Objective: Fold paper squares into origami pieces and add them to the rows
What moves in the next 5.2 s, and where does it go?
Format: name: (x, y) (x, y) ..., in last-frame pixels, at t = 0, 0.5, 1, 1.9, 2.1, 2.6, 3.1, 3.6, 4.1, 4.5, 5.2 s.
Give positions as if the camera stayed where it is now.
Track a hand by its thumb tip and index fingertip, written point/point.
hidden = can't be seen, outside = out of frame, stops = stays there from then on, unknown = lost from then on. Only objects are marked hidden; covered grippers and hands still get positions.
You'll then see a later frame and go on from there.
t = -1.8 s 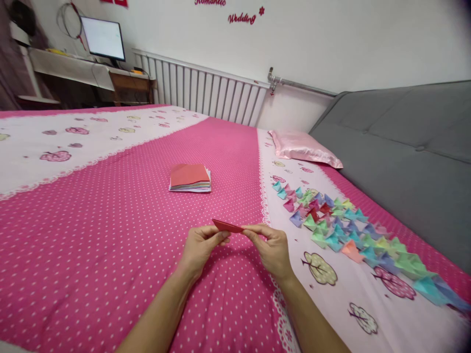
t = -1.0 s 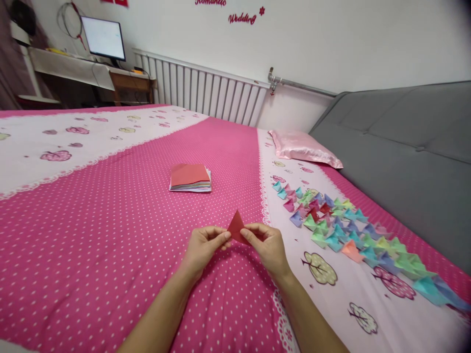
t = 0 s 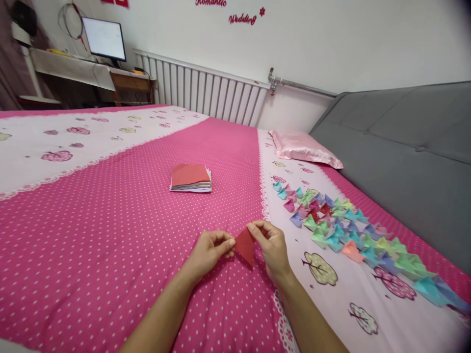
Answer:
red folded origami paper: (245, 245) (235, 236) (233, 231) (235, 231) (239, 235) (244, 240) (240, 242) (230, 233) (232, 236) (238, 242) (236, 237)
left hand: (238, 240)/(236, 252) (231, 231)/(233, 237) (229, 229)/(230, 236) (230, 228)/(228, 233) (232, 232)/(233, 237) (237, 236)/(241, 238) (243, 248)/(246, 226) (226, 231)/(230, 218) (240, 244)/(235, 219) (244, 249)/(245, 251) (236, 240)/(241, 237)
right hand: (251, 225)/(249, 229) (249, 226)/(241, 220) (239, 236)/(237, 224) (241, 233)/(237, 223) (239, 235)/(236, 223) (240, 239)/(235, 234) (242, 239)/(235, 233) (239, 245)/(228, 225) (239, 233)/(240, 219) (242, 230)/(238, 236) (245, 231)/(243, 227)

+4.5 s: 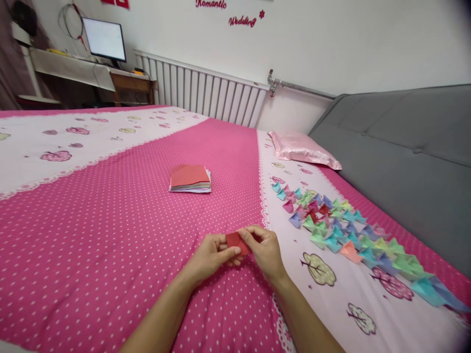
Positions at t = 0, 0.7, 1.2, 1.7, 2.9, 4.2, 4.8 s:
left hand: (243, 249)/(244, 251) (235, 241)/(240, 237) (236, 242)/(239, 245) (240, 242)/(240, 251) (246, 254)/(246, 260) (241, 246)/(238, 252) (244, 251)/(234, 259)
right hand: (241, 231)/(237, 236) (244, 232)/(243, 228) (245, 233)/(244, 235) (248, 226)/(242, 228) (247, 226)/(247, 235) (241, 231)/(245, 239) (240, 233)/(237, 238)

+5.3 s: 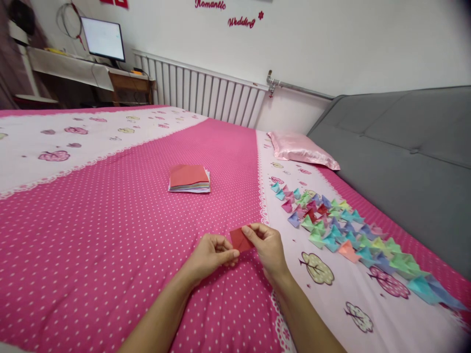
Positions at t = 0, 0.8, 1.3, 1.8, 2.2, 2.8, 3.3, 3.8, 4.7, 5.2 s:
red folded origami paper: (241, 239) (233, 241) (228, 238) (228, 238) (231, 238) (233, 239) (235, 245) (231, 245) (237, 245) (228, 227)
left hand: (243, 252)/(237, 260) (232, 235)/(237, 246) (225, 231)/(231, 235) (226, 232)/(231, 238) (225, 237)/(238, 238) (234, 235)/(241, 245) (235, 239)/(240, 255) (239, 246)/(236, 258) (237, 242)/(238, 245) (232, 235)/(232, 232)
right hand: (244, 227)/(243, 231) (242, 228)/(236, 222) (237, 250)/(227, 238) (235, 250)/(225, 237) (234, 236)/(230, 232) (238, 232)/(243, 230) (235, 235)/(233, 237) (234, 236)/(233, 242) (240, 231)/(237, 234) (235, 235)/(237, 235)

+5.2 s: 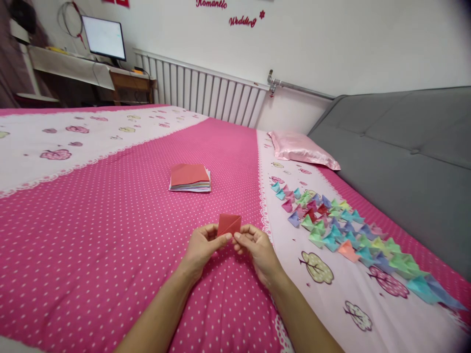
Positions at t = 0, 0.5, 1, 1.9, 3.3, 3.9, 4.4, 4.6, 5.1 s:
red folded origami paper: (229, 226) (232, 228) (234, 228) (232, 230) (232, 237) (235, 240) (233, 247) (233, 247) (235, 234)
left hand: (233, 234)/(232, 231) (232, 235)/(234, 231) (231, 233)/(233, 230) (229, 231)/(230, 224) (236, 236)/(236, 241) (232, 235)/(232, 246) (230, 233)/(227, 251) (229, 231)/(228, 250) (234, 233)/(236, 221)
right hand: (235, 233)/(238, 234) (238, 229)/(236, 224) (238, 229)/(235, 230) (239, 229)/(238, 232) (239, 229)/(239, 229) (238, 232)/(237, 234) (234, 236)/(233, 239) (234, 235)/(234, 238) (241, 227)/(238, 227)

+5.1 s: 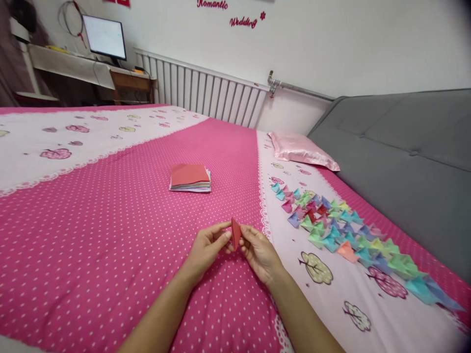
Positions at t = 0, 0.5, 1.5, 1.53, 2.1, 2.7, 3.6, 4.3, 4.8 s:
red folded origami paper: (235, 234) (234, 234) (232, 238) (230, 239) (226, 240) (229, 238) (236, 233) (235, 239) (240, 237)
left hand: (235, 233)/(236, 221) (235, 236)/(240, 225) (236, 241)/(241, 227) (236, 241)/(240, 227) (226, 239)/(238, 231) (232, 239)/(229, 231) (241, 242)/(236, 241) (241, 244)/(232, 250) (243, 246)/(238, 251)
right hand: (241, 227)/(239, 227) (240, 228)/(235, 230) (238, 231)/(231, 232) (237, 231)/(230, 233) (230, 237)/(229, 227) (232, 238)/(235, 225) (236, 233)/(236, 229) (238, 231)/(238, 239) (243, 227)/(243, 238)

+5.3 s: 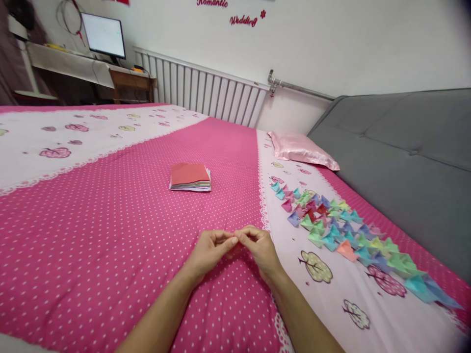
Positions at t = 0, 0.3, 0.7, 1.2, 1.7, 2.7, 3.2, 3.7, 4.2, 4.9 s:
red folded origami paper: (237, 239) (227, 234) (228, 235) (230, 236) (231, 236) (233, 240) (234, 234) (233, 240) (237, 230) (229, 240)
left hand: (241, 240)/(242, 242) (229, 229)/(232, 234) (228, 229)/(231, 235) (230, 231)/(232, 237) (230, 231)/(235, 240) (238, 238)/(244, 238) (235, 236)/(241, 231) (236, 236)/(238, 241) (233, 234)/(236, 232) (228, 232)/(231, 237)
right hand: (237, 232)/(235, 238) (236, 237)/(230, 226) (233, 241)/(228, 230) (236, 241)/(228, 232) (236, 239)/(230, 233) (235, 233)/(232, 238) (237, 232)/(236, 229) (237, 231)/(234, 231) (235, 232)/(233, 228) (234, 239)/(226, 236)

